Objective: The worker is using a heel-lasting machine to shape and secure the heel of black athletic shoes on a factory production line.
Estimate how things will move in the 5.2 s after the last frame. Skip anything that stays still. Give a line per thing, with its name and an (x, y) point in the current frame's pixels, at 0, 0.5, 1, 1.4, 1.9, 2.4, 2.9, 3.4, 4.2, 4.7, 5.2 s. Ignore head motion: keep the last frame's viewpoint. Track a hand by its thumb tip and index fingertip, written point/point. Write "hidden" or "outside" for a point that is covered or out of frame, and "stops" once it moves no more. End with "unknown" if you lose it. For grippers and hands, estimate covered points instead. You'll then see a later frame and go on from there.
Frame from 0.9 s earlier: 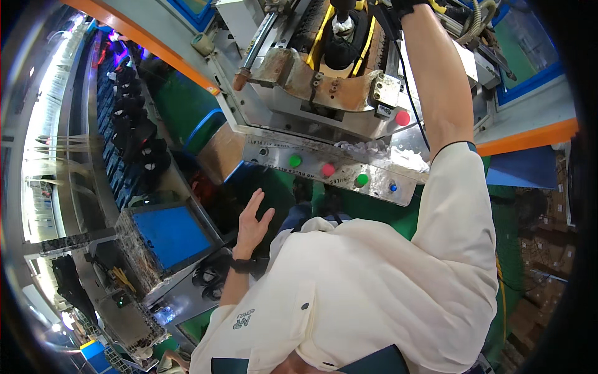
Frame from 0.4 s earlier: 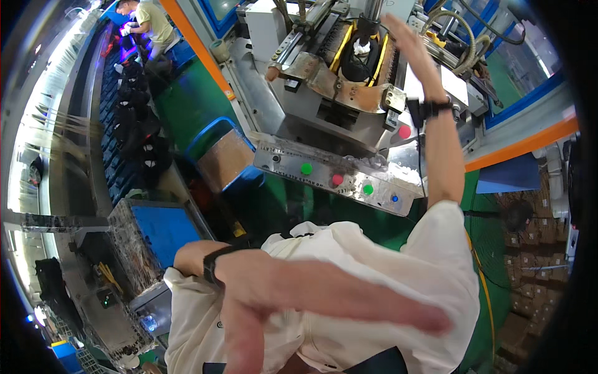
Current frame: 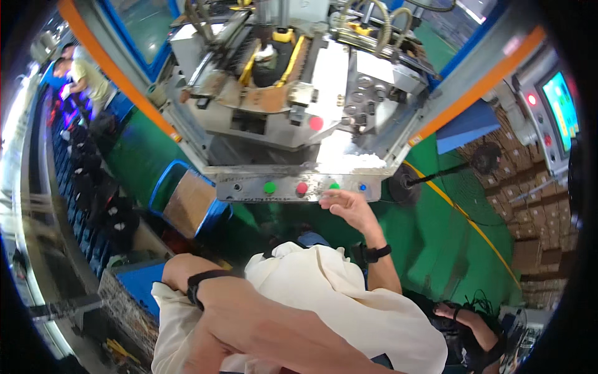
black athletic shoe on a green last: hidden (424, 61) (424, 61) (378, 61) (370, 57) (355, 61) (380, 57) (371, 200) outside outside outside
left hand: outside/(384, 372) (335, 179)/(338, 167) (376, 98)/(367, 96) (360, 96)/(341, 83) (341, 76)/(333, 78) (340, 75)/(334, 74) (379, 94)/(365, 72) (356, 199)/(324, 193) outside (266, 370)/outside (252, 369)/outside
right hand: (332, 209)/(325, 193) (325, 172)/(321, 161) (411, 160)/(408, 159) (420, 153)/(417, 152) (358, 85)/(355, 93) (342, 69)/(339, 85) (382, 74)/(374, 69) (341, 159)/(316, 161) unknown

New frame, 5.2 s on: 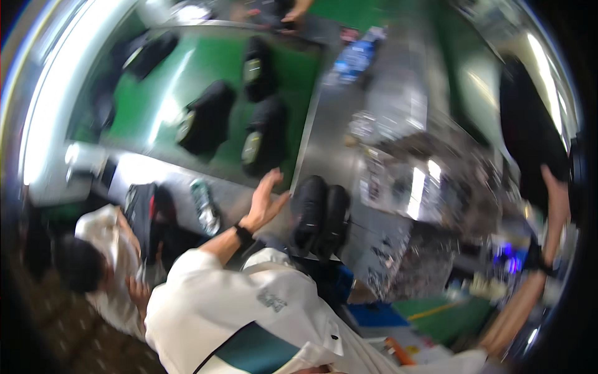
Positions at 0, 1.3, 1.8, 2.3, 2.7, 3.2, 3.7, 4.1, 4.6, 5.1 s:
black athletic shoe with red sole accent: (533, 136) outside outside outside stops
left hand: (288, 196)/(282, 177) outside (376, 361)/(373, 359) (377, 343)/(373, 339) (357, 350)/(357, 346) (318, 328)/(328, 340) (331, 338)/(342, 342) outside outside outside
right hand: (551, 169)/(565, 158) outside outside outside outside outside outside outside outside outside

